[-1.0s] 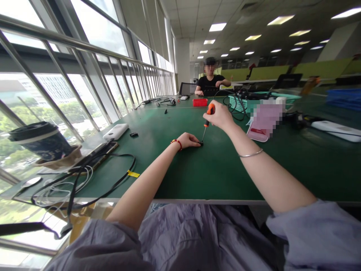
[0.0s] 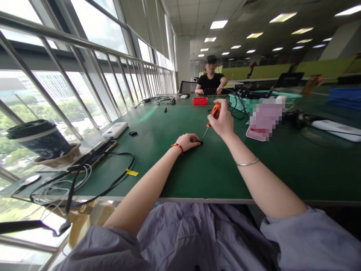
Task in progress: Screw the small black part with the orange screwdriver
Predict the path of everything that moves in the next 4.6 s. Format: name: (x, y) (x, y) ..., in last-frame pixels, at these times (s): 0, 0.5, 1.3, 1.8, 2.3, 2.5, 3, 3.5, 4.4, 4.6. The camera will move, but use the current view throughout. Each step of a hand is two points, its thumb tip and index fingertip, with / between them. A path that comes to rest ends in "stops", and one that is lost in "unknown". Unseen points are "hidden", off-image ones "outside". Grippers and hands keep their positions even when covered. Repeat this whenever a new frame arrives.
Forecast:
right hand: (209, 115)/(213, 105) (208, 116)/(213, 108) (206, 116)/(211, 109) (206, 116)/(211, 110) (206, 114)/(211, 114) (205, 116)/(209, 114) (205, 118)/(208, 114) (204, 119)/(206, 115) (202, 117)/(205, 112) (201, 117)/(204, 112)

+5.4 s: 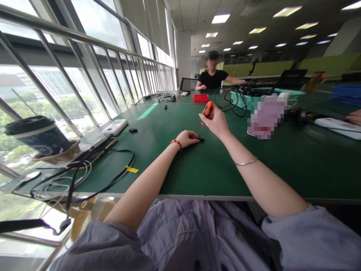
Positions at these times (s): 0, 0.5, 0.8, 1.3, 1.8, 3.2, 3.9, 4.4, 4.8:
orange and black screwdriver: (206, 115) (209, 119) (206, 118) (206, 119) (205, 116) (207, 119) (211, 117) (215, 117) (208, 126)
right hand: (199, 115)/(203, 113) (202, 115)/(205, 112) (199, 117)/(203, 115) (198, 117)/(203, 115) (200, 117)/(202, 111) (200, 115)/(203, 114) (205, 114)/(209, 119) (207, 115)/(211, 120) (204, 128)/(201, 128)

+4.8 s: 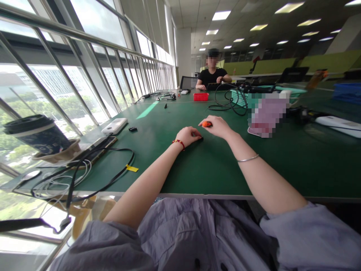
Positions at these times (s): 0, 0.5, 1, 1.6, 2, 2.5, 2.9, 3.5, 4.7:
orange and black screwdriver: (208, 124) (205, 131) (205, 131) (206, 131) (205, 132) (205, 133) (205, 132) (206, 128) (212, 122)
small black part: (201, 138) (199, 137) (200, 137) (199, 137) (200, 137) (200, 138) (200, 138) (199, 139) (152, 140)
left hand: (201, 138)/(200, 137) (199, 138)/(199, 136) (201, 138)/(199, 137) (199, 137)/(199, 137) (199, 138)/(198, 137) (199, 139)/(198, 137) (198, 138)/(198, 137) (199, 135)/(198, 134) (153, 140)/(147, 134)
right hand: (204, 127)/(200, 126) (203, 139)/(203, 137) (202, 138)/(203, 135) (202, 138)/(204, 136) (202, 140)/(204, 137) (203, 140)/(205, 137) (202, 140)/(201, 135) (201, 134)/(204, 132) (207, 128)/(207, 128)

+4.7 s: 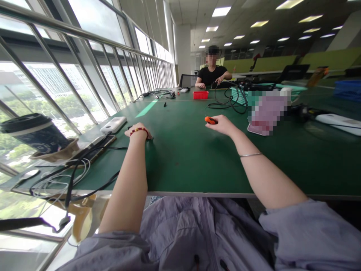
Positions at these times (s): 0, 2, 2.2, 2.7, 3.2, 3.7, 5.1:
small black part: (151, 139) (155, 136) (159, 135) stops
left hand: (152, 138)/(146, 132) (156, 136)/(155, 133) (159, 134)/(160, 131) (160, 132)/(159, 129) (162, 136)/(161, 133) stops

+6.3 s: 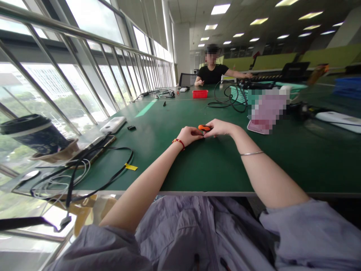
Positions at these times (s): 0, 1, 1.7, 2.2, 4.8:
orange and black screwdriver: (205, 128) (204, 130) (209, 121) (212, 128) (201, 120)
left hand: (203, 138)/(202, 136) (197, 137)/(198, 137) (181, 128)/(180, 133) (177, 127)/(173, 132) (193, 119)/(207, 120)
right hand: (204, 138)/(203, 136) (201, 139)/(202, 136) (204, 123)/(206, 124) (207, 128)/(211, 129) (200, 121)/(186, 119)

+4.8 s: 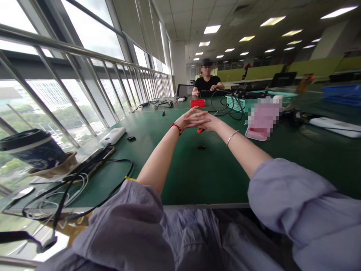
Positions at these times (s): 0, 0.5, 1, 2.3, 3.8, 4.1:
orange and black screwdriver: (201, 129) (219, 116) (223, 116) (216, 124) (220, 126) (223, 126)
left hand: (193, 128)/(206, 129) (195, 136)/(198, 135) (201, 148)/(201, 146) (201, 149)/(202, 147) (200, 148)/(202, 144) (197, 146)/(200, 146)
right hand: (200, 131)/(186, 128) (214, 119)/(215, 115) (218, 117)/(219, 119) (209, 123)/(216, 122) (215, 117)/(217, 127) (219, 118)/(221, 128)

